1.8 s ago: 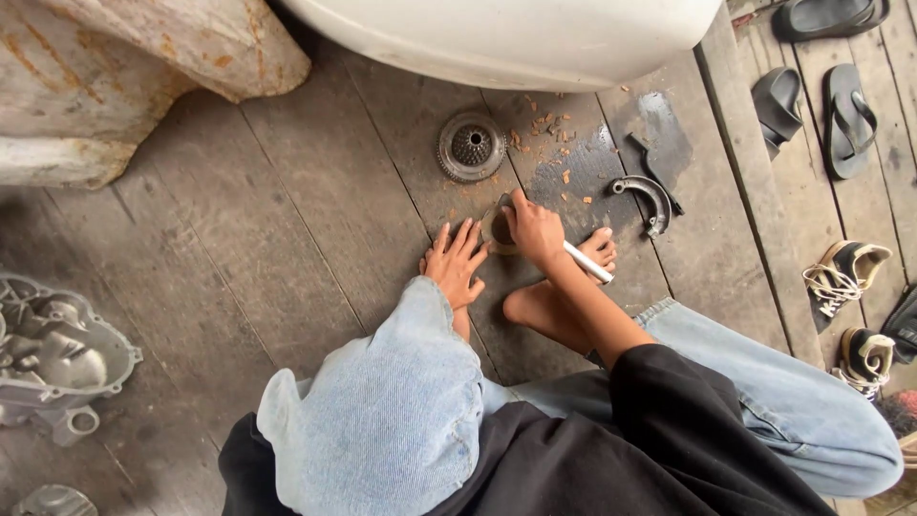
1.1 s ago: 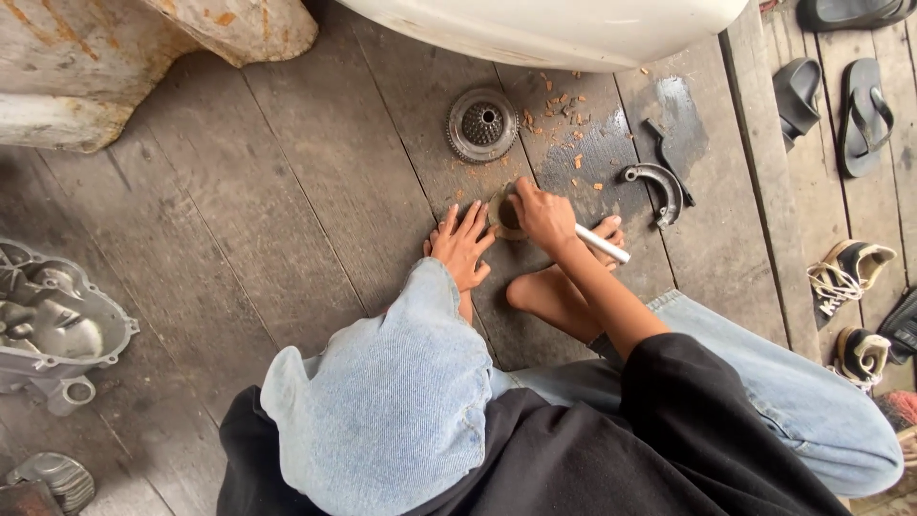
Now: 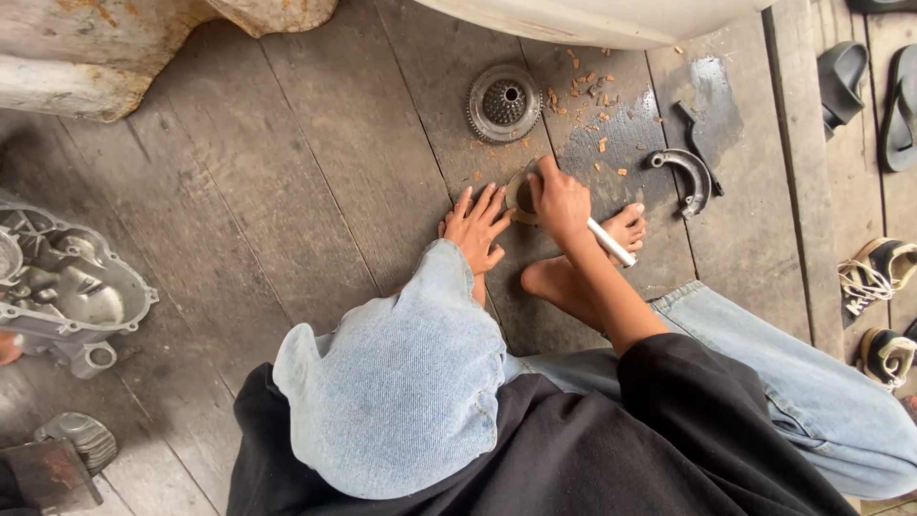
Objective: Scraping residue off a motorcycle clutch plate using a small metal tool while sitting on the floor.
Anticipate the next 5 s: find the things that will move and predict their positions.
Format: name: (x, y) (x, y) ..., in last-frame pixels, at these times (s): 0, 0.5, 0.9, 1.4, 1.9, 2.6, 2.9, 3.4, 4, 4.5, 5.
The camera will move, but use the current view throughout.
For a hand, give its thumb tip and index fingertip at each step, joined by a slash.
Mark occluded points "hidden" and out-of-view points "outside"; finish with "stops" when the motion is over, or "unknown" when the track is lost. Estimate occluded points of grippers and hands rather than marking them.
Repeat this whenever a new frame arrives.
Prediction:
metal scraper with silver handle: (593, 226) (603, 223) (599, 217) (597, 219) (600, 219) (594, 223) (597, 224) (607, 222) (621, 237) (623, 241) (602, 209)
ring-shaped clutch plate: (530, 198) (530, 198) (530, 198) (530, 198) (530, 198) (530, 198) (530, 198) (530, 198) (553, 204) (544, 186) (540, 179)
left hand: (493, 245)/(510, 210) (492, 246)/(514, 210) (493, 245)/(515, 209) (492, 244)/(516, 208) (493, 246)/(516, 210) (492, 245)/(514, 211) (492, 244)/(514, 211) (494, 245)/(517, 209) (502, 261)/(541, 241) (509, 257)/(530, 220) (506, 254)/(523, 218)
right hand: (532, 179)/(544, 175) (537, 178)/(549, 172) (530, 181)/(542, 177) (531, 180)/(543, 175) (530, 178)/(540, 174) (529, 184)/(541, 178) (531, 181)/(543, 173) (540, 183)/(552, 175) (554, 163)/(569, 160) (552, 163)/(567, 160) (532, 171)/(543, 166)

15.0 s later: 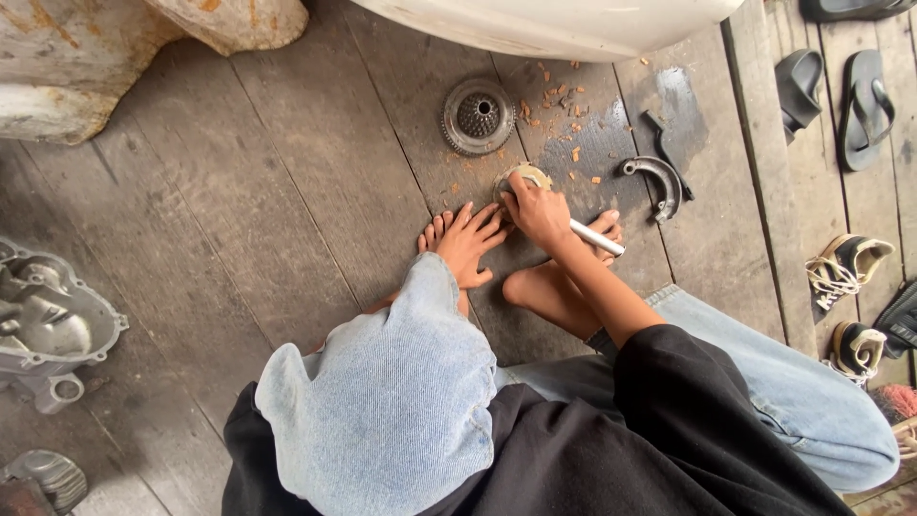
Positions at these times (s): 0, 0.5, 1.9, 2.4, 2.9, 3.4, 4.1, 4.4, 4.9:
metal scraper with silver handle: (576, 226) (573, 225) (574, 217) (573, 219) (573, 217) (573, 222) (586, 194) (592, 207) (588, 222)
left hand: (486, 267)/(509, 227) (486, 267)/(507, 226) (486, 268)/(504, 227) (486, 267)/(502, 229) (486, 267)/(504, 228) (487, 265)/(507, 225) (486, 265)/(510, 221) (484, 246)/(494, 215) (483, 245)/(484, 230)
right hand: (507, 194)/(518, 187) (508, 190)/(521, 183) (507, 187)/(517, 180) (507, 190)/(515, 180) (507, 186)/(515, 177) (510, 182)/(523, 172) (541, 182)/(568, 169) (541, 188)/(562, 169) (536, 196)/(551, 189)

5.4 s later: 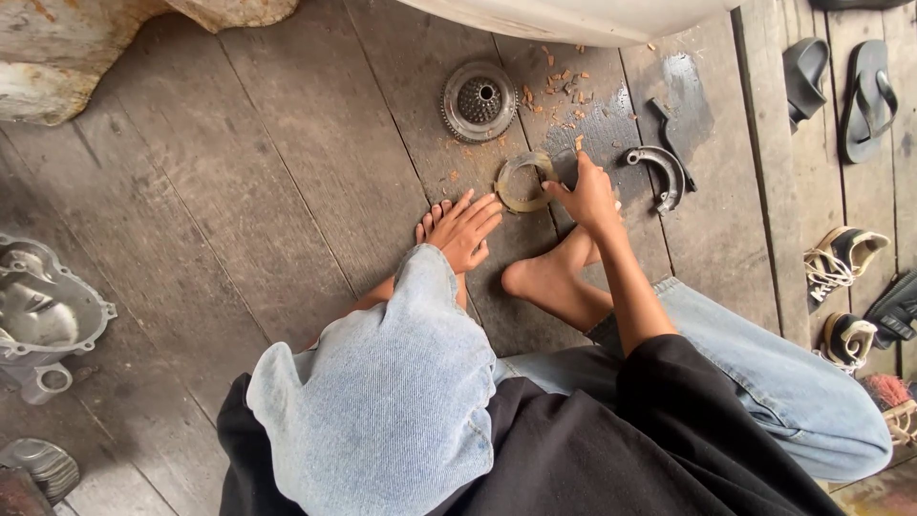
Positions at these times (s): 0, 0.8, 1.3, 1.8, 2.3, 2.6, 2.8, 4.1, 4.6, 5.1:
metal scraper with silver handle: (587, 195) (587, 204) (588, 210) (586, 205) (579, 211) (581, 210) (579, 219) (586, 211) (584, 211) (575, 217)
right hand: (547, 186)/(575, 163) (554, 179)/(568, 167) (519, 177)/(520, 156) (519, 173)/(514, 153) (515, 185)/(508, 163) (515, 183)/(509, 163) (516, 182)/(512, 160) (518, 173)/(515, 155) (518, 183)/(510, 166) (513, 188)/(503, 169)

